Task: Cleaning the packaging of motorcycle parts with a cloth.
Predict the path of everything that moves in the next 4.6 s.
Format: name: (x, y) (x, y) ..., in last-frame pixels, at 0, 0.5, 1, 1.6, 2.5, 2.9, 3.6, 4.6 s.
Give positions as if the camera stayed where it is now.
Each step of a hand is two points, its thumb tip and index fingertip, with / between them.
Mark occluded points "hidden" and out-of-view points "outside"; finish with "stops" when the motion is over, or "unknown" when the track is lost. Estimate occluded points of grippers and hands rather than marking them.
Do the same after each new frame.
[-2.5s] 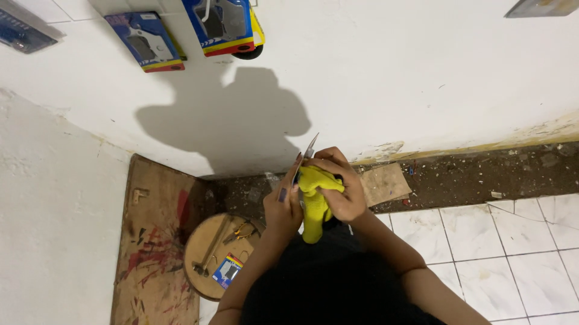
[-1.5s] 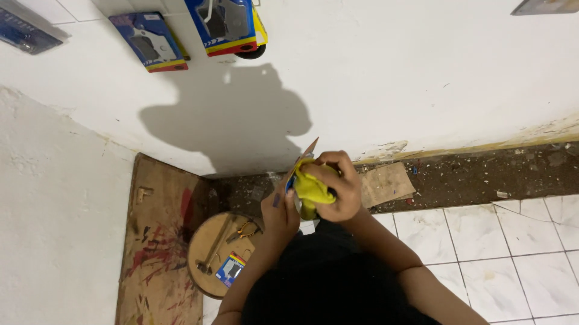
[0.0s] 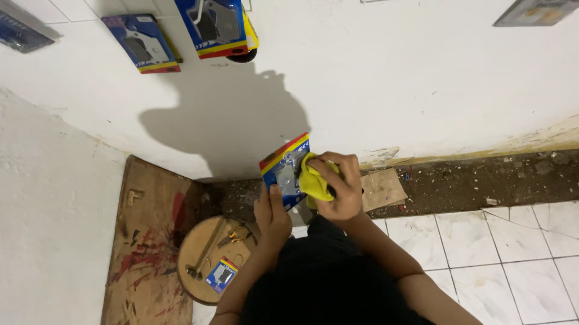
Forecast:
blue brake pad package: (288, 171) (286, 172) (285, 171) (272, 161) (276, 154) (296, 158) (311, 145) (331, 147)
yellow cloth: (318, 179) (306, 192) (304, 191) (324, 194) (304, 214) (337, 183) (399, 155) (413, 144)
left hand: (274, 185)/(285, 190) (275, 193)/(281, 180) (278, 191)/(281, 178) (249, 175)/(257, 163) (271, 169)/(263, 163) (295, 185)/(288, 174) (317, 166)/(313, 166) (337, 167)/(329, 172)
right hand: (307, 183)/(305, 164) (297, 195)/(297, 176) (295, 194)/(296, 174) (320, 176)/(315, 169) (311, 209)/(289, 183) (341, 172)/(336, 152) (426, 133)/(420, 126) (430, 134)/(444, 120)

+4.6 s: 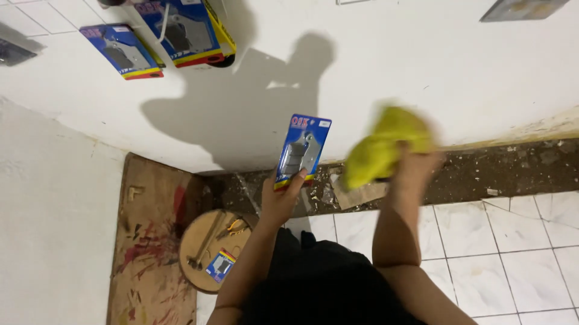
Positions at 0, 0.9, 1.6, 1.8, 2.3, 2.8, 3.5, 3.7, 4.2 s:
blue brake pad package: (302, 152) (295, 152) (298, 160) (298, 158) (290, 167) (280, 164) (274, 170) (274, 172) (284, 177)
yellow cloth: (385, 146) (304, 163) (310, 172) (309, 170) (303, 181) (289, 185) (285, 183) (280, 202) (292, 192)
left hand: (308, 172)/(302, 177) (301, 176)/(296, 166) (304, 183)/(295, 169) (303, 184)/(298, 174) (295, 190)/(291, 179) (288, 193)/(283, 181) (275, 195)/(270, 172) (277, 197)/(269, 168) (283, 203)/(279, 182)
right hand: (401, 136)/(417, 121) (293, 167)/(296, 144) (301, 171)/(303, 152) (301, 173)/(305, 153) (293, 192)/(296, 164) (281, 193)/(282, 172) (279, 196)/(275, 173) (278, 211)/(270, 191) (283, 200)/(279, 180)

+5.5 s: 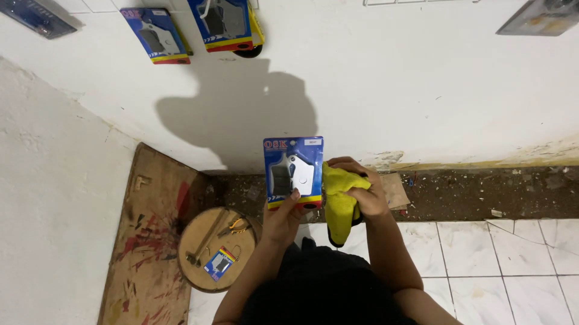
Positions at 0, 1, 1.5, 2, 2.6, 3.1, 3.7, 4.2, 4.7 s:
blue brake pad package: (294, 172) (303, 174) (297, 170) (306, 173) (307, 170) (301, 167) (306, 165) (316, 164) (313, 166)
yellow cloth: (341, 199) (339, 178) (334, 179) (336, 172) (323, 180) (309, 189) (305, 201) (310, 186) (313, 181)
left hand: (299, 191)/(293, 186) (306, 196)/(302, 189) (299, 190)/(296, 187) (309, 193)/(306, 188) (273, 184)/(303, 180) (276, 189)/(304, 185) (285, 199)/(300, 193) (288, 197)/(312, 202) (283, 197)/(309, 195)
right hand: (339, 188)/(333, 170) (334, 174)/(331, 161) (325, 184)/(328, 166) (325, 174)/(329, 158) (313, 187)/(314, 172) (303, 196)/(300, 182) (305, 203)/(297, 191) (302, 195)/(300, 180) (303, 193)/(302, 175)

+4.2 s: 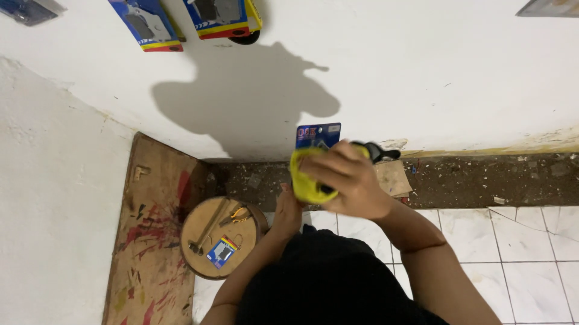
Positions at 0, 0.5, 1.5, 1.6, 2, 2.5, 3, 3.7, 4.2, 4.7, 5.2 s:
blue brake pad package: (316, 152) (313, 153) (303, 156) (301, 156) (294, 151) (282, 144) (303, 149) (301, 160) (295, 152) (305, 158) (305, 158)
yellow cloth: (310, 176) (313, 170) (329, 154) (327, 158) (324, 168) (325, 198) (337, 170) (348, 151) (312, 184) (324, 158) (322, 158)
left hand: (287, 186)/(311, 190) (282, 185)/(308, 183) (268, 179)/(298, 166) (267, 177)/(294, 168) (259, 176)/(288, 166) (250, 169)/(274, 157) (268, 171)/(298, 174) (264, 178)/(293, 171) (263, 177)/(293, 182) (276, 177)/(302, 179) (288, 187)/(303, 191)
right hand: (302, 185)/(299, 170) (303, 183)/(302, 164) (322, 161)/(324, 145) (320, 164)/(322, 148) (317, 173)/(318, 157) (318, 202)/(314, 190) (332, 179)/(339, 158) (346, 141)/(355, 131) (310, 193)/(312, 178) (319, 157)/(327, 146) (316, 157)/(323, 146)

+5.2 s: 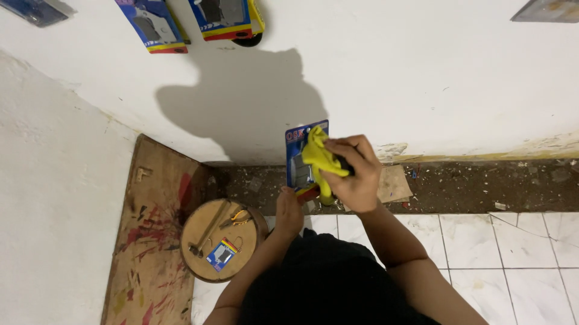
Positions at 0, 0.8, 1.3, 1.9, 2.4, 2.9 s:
blue brake pad package: (306, 161) (296, 152) (302, 157) (299, 148) (297, 150) (289, 152)
yellow cloth: (322, 160) (315, 160) (322, 148) (308, 174) (310, 182) (308, 186)
right hand: (316, 159)/(323, 148) (311, 167)/(325, 143) (322, 156)/(322, 150) (295, 195)/(307, 158) (322, 172)/(313, 169) (305, 198)/(303, 169)

